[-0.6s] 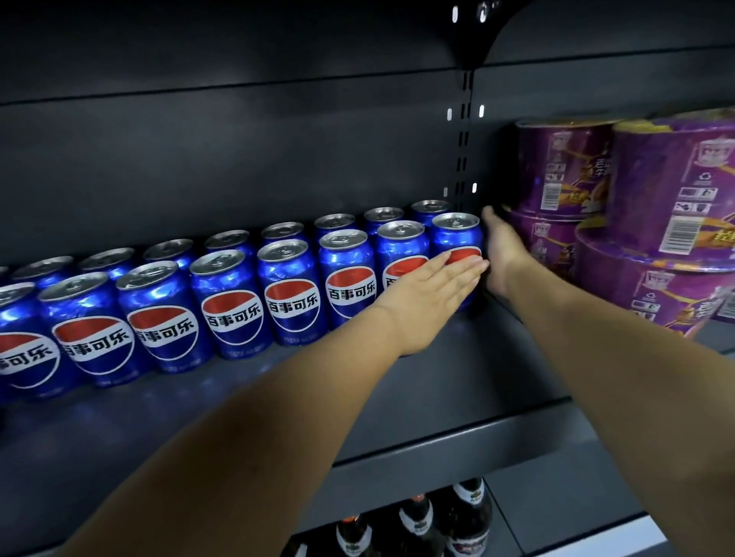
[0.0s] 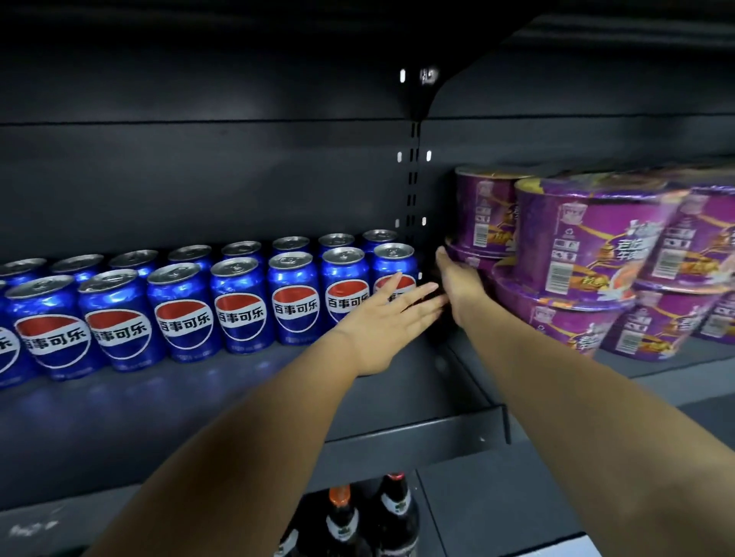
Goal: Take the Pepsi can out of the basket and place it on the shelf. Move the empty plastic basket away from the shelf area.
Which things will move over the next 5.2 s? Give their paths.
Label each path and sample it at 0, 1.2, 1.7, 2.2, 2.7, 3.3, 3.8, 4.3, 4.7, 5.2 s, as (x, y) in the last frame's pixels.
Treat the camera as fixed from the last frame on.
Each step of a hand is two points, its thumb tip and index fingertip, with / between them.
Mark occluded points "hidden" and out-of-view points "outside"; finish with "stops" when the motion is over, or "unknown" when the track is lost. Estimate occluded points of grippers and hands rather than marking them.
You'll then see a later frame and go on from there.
left hand: (394, 334)/(444, 299) outside outside outside outside outside outside outside outside unknown
right hand: (441, 250)/(436, 262) outside outside outside outside outside outside outside outside outside

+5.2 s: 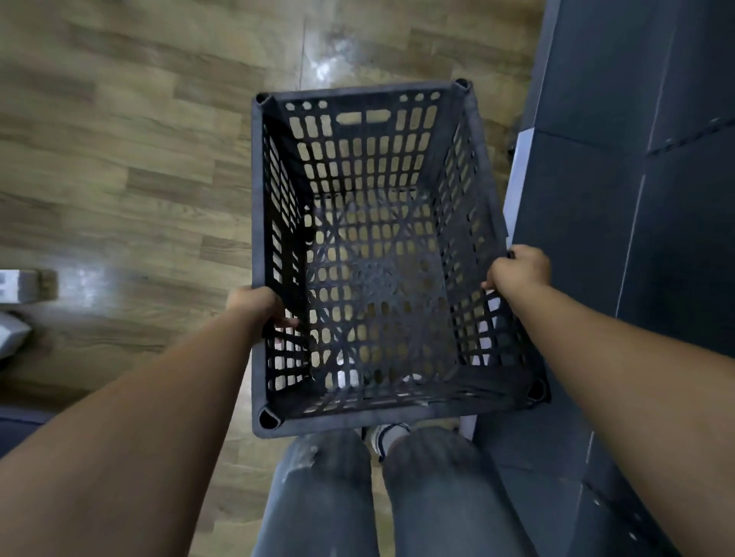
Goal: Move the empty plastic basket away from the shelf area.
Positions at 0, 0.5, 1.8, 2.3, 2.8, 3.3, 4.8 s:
black plastic basket: (381, 266) hidden hidden hidden hidden hidden outside
left hand: (274, 319)/(280, 303) (164, 111)/(171, 105) outside outside outside outside outside
right hand: (502, 273)/(490, 271) outside outside outside outside outside outside

